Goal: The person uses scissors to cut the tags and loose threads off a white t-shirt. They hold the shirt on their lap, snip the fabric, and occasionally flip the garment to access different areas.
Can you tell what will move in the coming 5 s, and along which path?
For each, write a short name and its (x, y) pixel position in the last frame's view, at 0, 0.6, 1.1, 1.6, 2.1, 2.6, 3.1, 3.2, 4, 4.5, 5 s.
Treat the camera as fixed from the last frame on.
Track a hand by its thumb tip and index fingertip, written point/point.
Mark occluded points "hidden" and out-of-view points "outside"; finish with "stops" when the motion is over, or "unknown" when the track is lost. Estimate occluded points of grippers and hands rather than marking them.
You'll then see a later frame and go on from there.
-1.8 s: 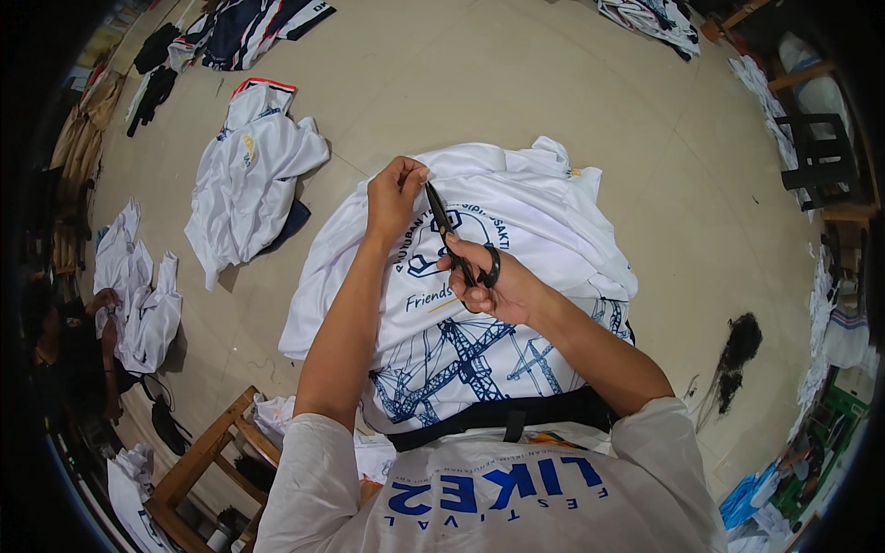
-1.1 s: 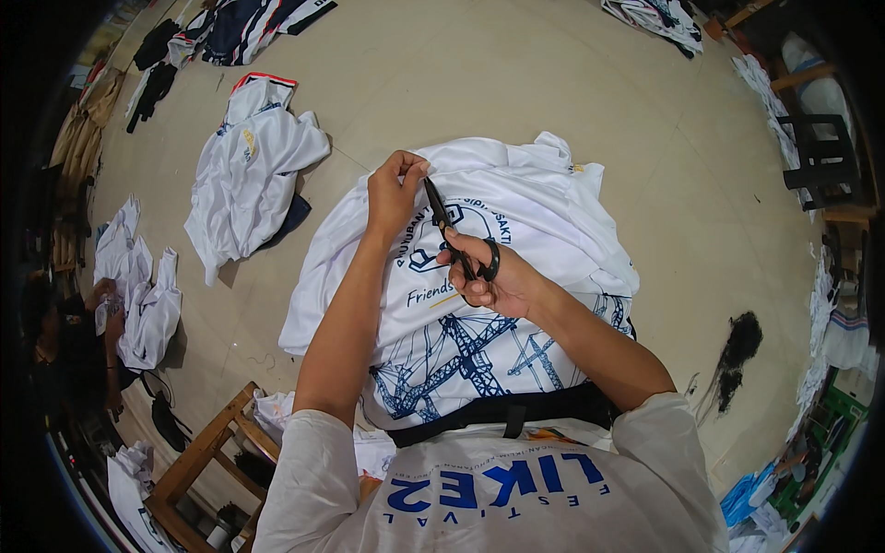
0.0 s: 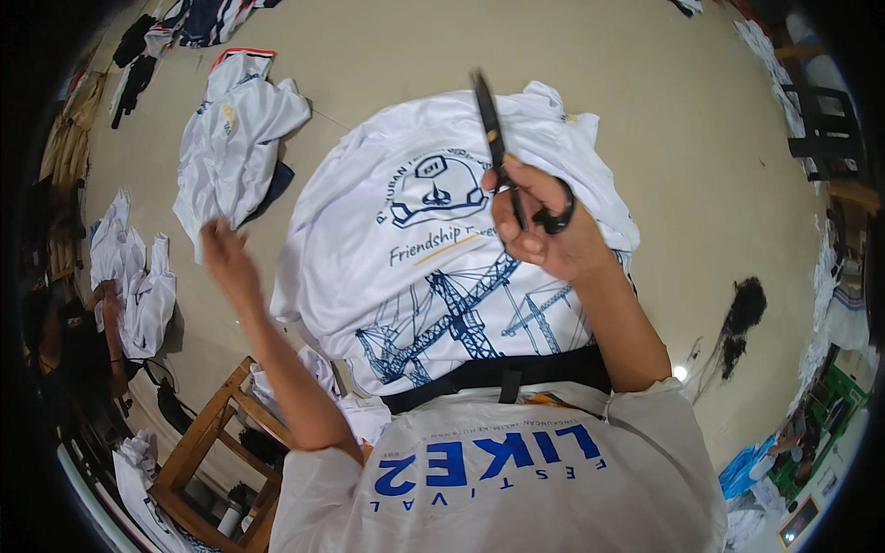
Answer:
black tailor's scissors: (502, 162) (659, 165) (657, 221) (646, 229) stops
white t-shirt with blue crane print: (449, 242) (487, 267) (496, 258) (490, 238) (460, 242) (445, 260) (488, 385) (481, 350) (473, 337) (467, 335) (463, 350)
left hand: (225, 224)/(227, 219) (281, 250)/(282, 245) (301, 226)/(294, 221) (358, 203)/(335, 178) (312, 195)/(307, 162) (267, 319)/(236, 290) (328, 356)/(291, 309) (359, 366)/(313, 299) (426, 463)/(434, 447) (369, 432)/(368, 362) (422, 448)/(416, 405)
right hand: (517, 157)/(493, 190) (633, 191)/(648, 185) (638, 242)/(656, 241) (618, 218)/(641, 204) (508, 136)/(511, 111) (634, 229)/(650, 220) (651, 352)/(648, 316) (620, 322)/(621, 269) (671, 373)/(663, 366) (582, 389)/(550, 325) (575, 367)/(566, 341)

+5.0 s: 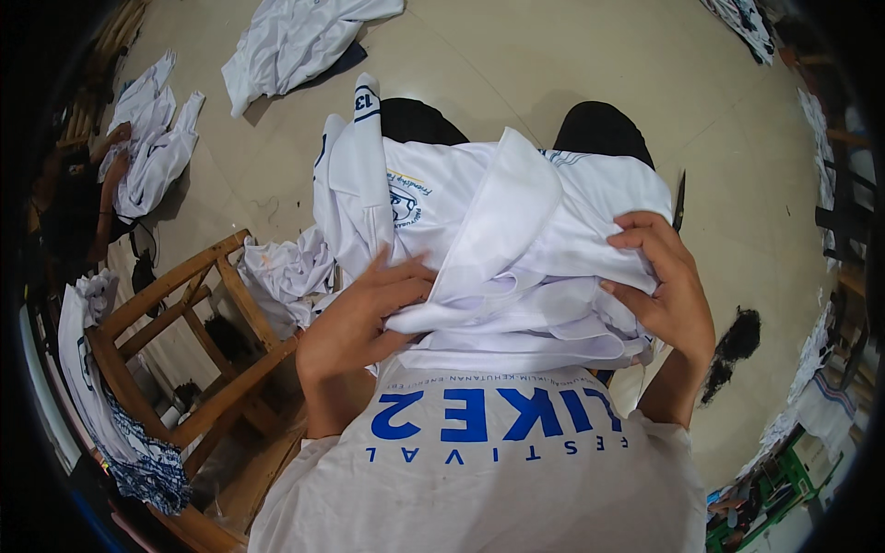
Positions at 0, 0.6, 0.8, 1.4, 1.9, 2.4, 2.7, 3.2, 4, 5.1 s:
black tailor's scissors: (679, 210) (679, 210) (679, 210) (679, 210) (679, 210) (681, 218) (733, 192) (581, 243) (555, 242) (562, 230)
left hand: (423, 342)/(433, 288) (444, 282)/(439, 234) (454, 294)/(460, 244) (428, 238)/(433, 229) (424, 265)/(427, 259) (438, 261)/(436, 252) (436, 243)/(432, 236) (435, 248)/(431, 241) (435, 249)/(430, 249) (313, 217)/(325, 226)
right hand: (615, 284)/(618, 244) (477, 238)/(469, 227) (477, 223)/(467, 210) (581, 164)/(579, 147) (669, 259)/(673, 260) (676, 244)/(676, 246) (712, 214)/(712, 217) (643, 278)/(658, 253) (635, 268)/(640, 247) (641, 259)/(654, 239)

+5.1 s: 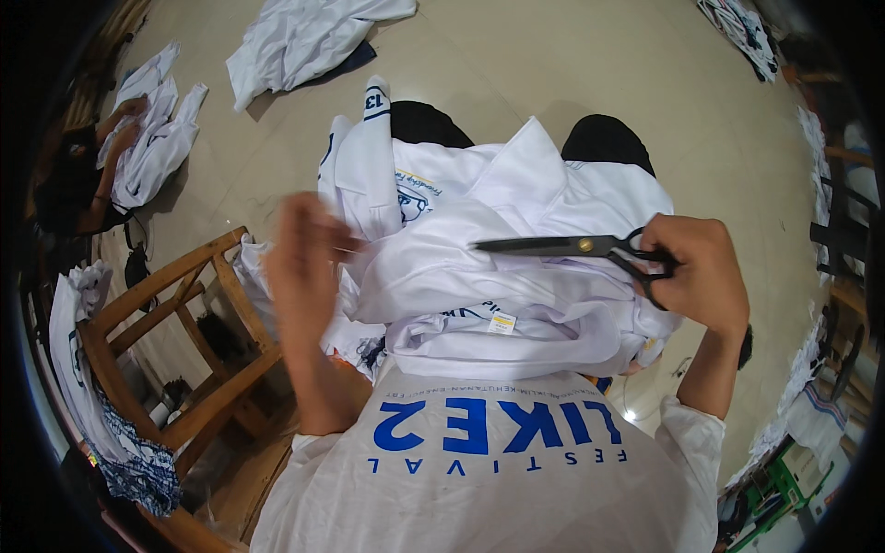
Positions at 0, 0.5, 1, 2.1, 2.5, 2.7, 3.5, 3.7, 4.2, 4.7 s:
black tailor's scissors: (584, 246) (626, 160) (658, 142) (540, 280) (580, 254) (631, 210) (560, 283) (573, 276) (455, 334) (339, 330)
white t-shirt with blue crane print: (498, 253) (497, 253) (497, 258) (487, 271) (488, 264) (489, 267) (498, 253) (503, 252) (472, 250) (459, 254)
left hand: (317, 221)/(328, 230) (434, 242)/(431, 208) (461, 393)/(463, 381) (389, 193)/(378, 196) (418, 310)/(433, 290) (470, 401)/(471, 400) (397, 153)/(392, 154) (387, 127)/(384, 129) (268, 178)/(281, 183) (338, 260)/(336, 268)
right hand: (645, 272)/(659, 253) (631, 235)/(657, 201) (641, 220)/(653, 194) (540, 318)/(550, 308) (567, 307)/(580, 291) (587, 242)/(605, 233) (530, 327)/(545, 322) (533, 323)/(547, 319) (561, 300)/(569, 280) (588, 254)/(595, 238)

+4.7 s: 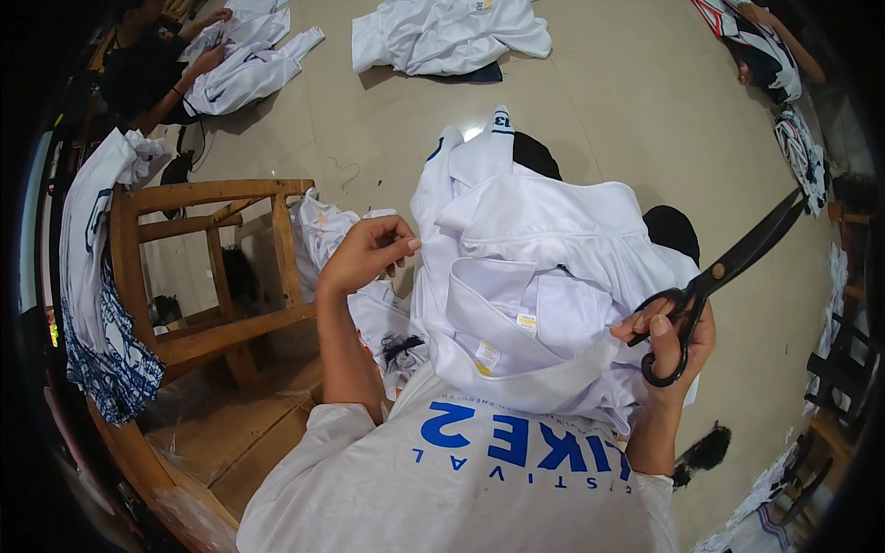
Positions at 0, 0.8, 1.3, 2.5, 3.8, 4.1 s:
black tailor's scissors: (715, 274) (467, 333) (464, 325) (464, 324) (697, 220) (671, 222)
left hand: (419, 246)/(412, 252) (394, 247)/(397, 258) (393, 244)/(400, 257) (395, 245)/(405, 254) (388, 234)/(400, 247) (391, 232)/(407, 245)
right hand: (656, 314)/(662, 305) (475, 362)/(494, 384) (471, 354)/(495, 373) (474, 357)/(494, 370) (693, 257)/(683, 275) (670, 265)/(659, 281)

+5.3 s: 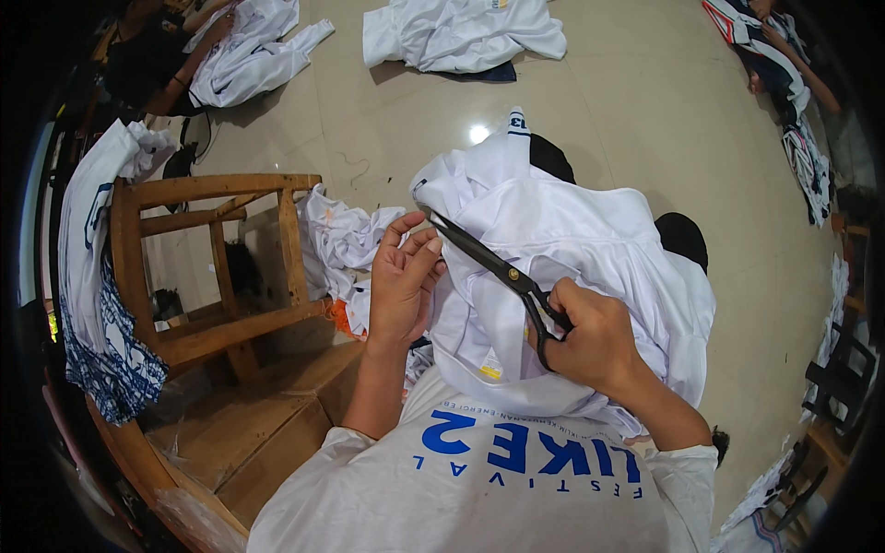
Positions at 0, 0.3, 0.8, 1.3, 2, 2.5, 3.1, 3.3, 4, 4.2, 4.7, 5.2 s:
black tailor's scissors: (513, 276) (511, 270) (517, 264) (519, 261) (546, 236) (746, 238) (715, 342) (707, 351) (696, 354) (697, 352) (729, 356) (729, 356)
white t-shirt with blue crane print: (556, 283) (557, 284) (557, 282) (557, 282) (552, 281) (551, 291) (546, 300) (568, 299) (599, 314) (593, 317) (562, 307) (662, 258)
left hand: (432, 242)/(421, 216) (431, 243)/(417, 215) (434, 242)/(417, 216) (435, 244)/(417, 215) (429, 239)/(417, 217) (390, 225)/(381, 206) (383, 207)/(380, 199) (432, 152)/(425, 131) (524, 338)/(524, 333) (531, 356)/(534, 346) (528, 230)/(540, 208) (518, 173)/(498, 123)
right hand: (540, 329)/(558, 318) (556, 309)/(565, 301) (560, 310)/(568, 297) (563, 309)/(571, 296) (571, 290)/(591, 285) (716, 270)/(725, 288) (704, 348)/(703, 364) (692, 353)/(690, 372) (669, 362)/(679, 372) (678, 359)/(685, 369) (670, 316)/(678, 336) (765, 355)/(783, 329)

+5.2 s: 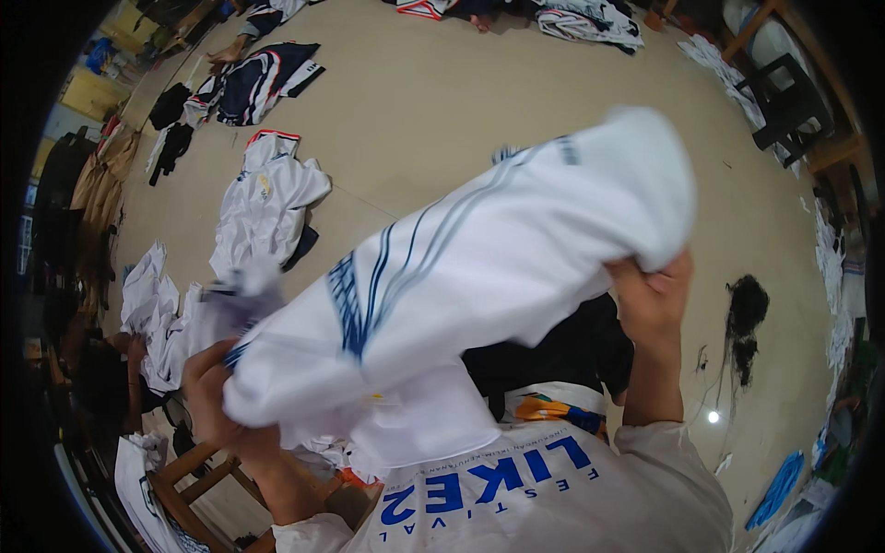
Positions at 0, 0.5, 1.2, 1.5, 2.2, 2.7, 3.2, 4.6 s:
white t-shirt with blue crane print: (449, 290) (453, 306) (461, 313) (471, 307) (474, 333) (468, 329) (465, 328) (463, 324)
left hand: (268, 373)/(235, 366) (396, 402)/(390, 388) (354, 312)/(320, 313) (353, 337)/(331, 342) (344, 354)/(329, 347) (346, 366)/(334, 354) (324, 368)/(307, 357) (290, 377)/(288, 367)
right hand: (609, 259)/(613, 211) (602, 332)/(591, 312) (574, 288)/(588, 264) (588, 301)/(608, 272) (592, 313)/(607, 296) (557, 351)/(566, 297) (608, 286)/(597, 255) (460, 351)/(464, 338)

